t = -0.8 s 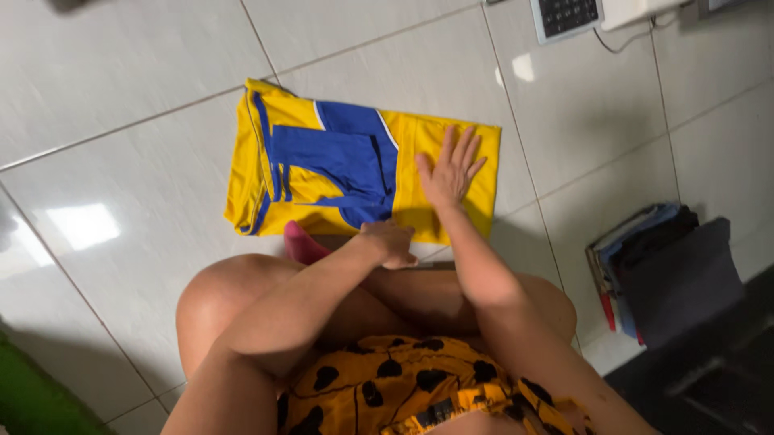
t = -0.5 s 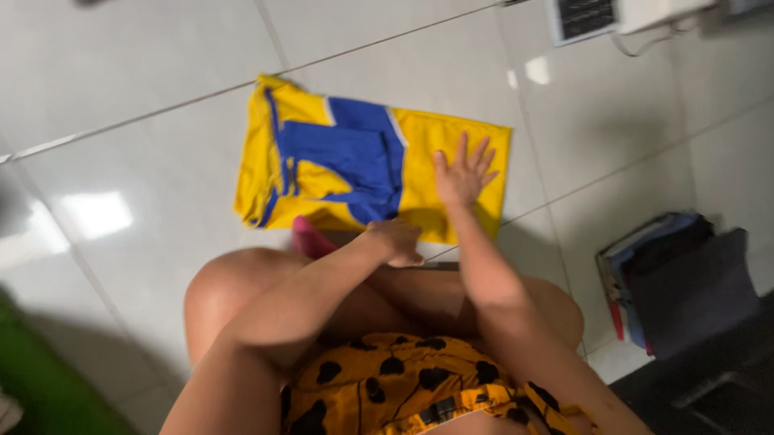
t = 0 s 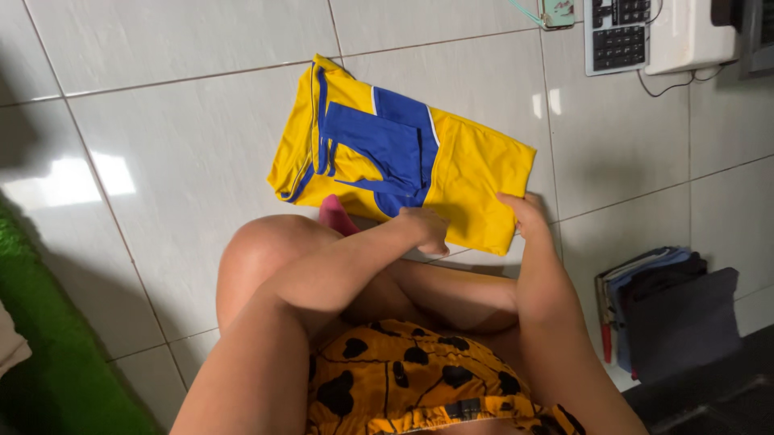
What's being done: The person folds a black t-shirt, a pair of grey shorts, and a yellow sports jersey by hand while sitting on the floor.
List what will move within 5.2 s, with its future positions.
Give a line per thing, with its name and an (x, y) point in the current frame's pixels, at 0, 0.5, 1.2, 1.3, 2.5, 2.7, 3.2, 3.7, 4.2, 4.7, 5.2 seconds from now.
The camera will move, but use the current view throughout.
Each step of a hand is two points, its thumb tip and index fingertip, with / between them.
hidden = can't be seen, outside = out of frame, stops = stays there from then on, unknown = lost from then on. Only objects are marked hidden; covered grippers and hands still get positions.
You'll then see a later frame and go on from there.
yellow and blue sports jersey: (399, 163) (366, 137) (377, 121) (400, 118) (466, 139) (469, 133) (475, 133) (477, 135) (467, 134) (457, 135) (450, 137)
left hand: (449, 255)/(446, 226) (506, 161)/(516, 135) (488, 200)/(491, 178) (491, 202)/(492, 180) (427, 158)/(409, 127) (413, 129)/(400, 92) (409, 131)/(402, 114) (422, 108)/(417, 111) (400, 130)/(390, 111) (395, 135)/(402, 121) (388, 151)/(388, 136)
right hand: (499, 197)/(506, 194) (415, 134)/(418, 104) (428, 154)/(453, 139) (458, 138)/(481, 118) (470, 226)/(466, 222) (469, 210)/(474, 202) (482, 189)/(482, 190) (481, 196)/(485, 183) (464, 208)/(462, 208) (457, 210)/(457, 209) (455, 202)/(458, 195)

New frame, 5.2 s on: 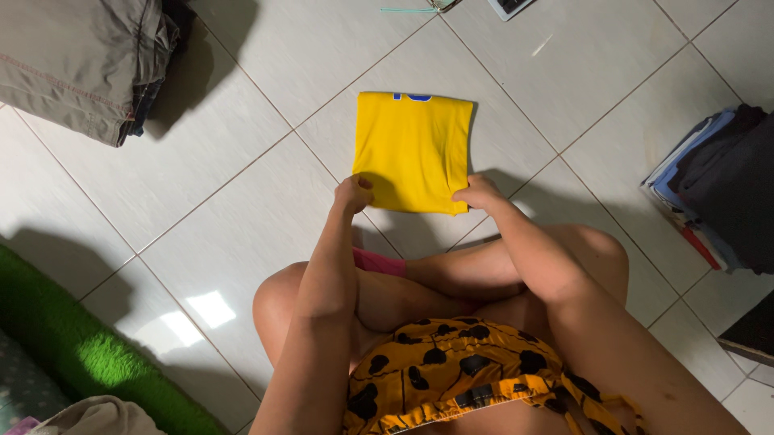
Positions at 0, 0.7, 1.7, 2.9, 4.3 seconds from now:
yellow and blue sports jersey: (412, 152) (416, 181) (410, 160) (624, 196) (762, 204)
left hand: (369, 195)/(367, 185) (333, 138)/(346, 130) (370, 194)/(355, 198) (586, 181)/(589, 170) (584, 255)/(589, 238)
right hand: (453, 197)/(459, 188) (498, 124)/(484, 126) (462, 193)/(471, 193) (713, 208)/(710, 188) (733, 215)/outside

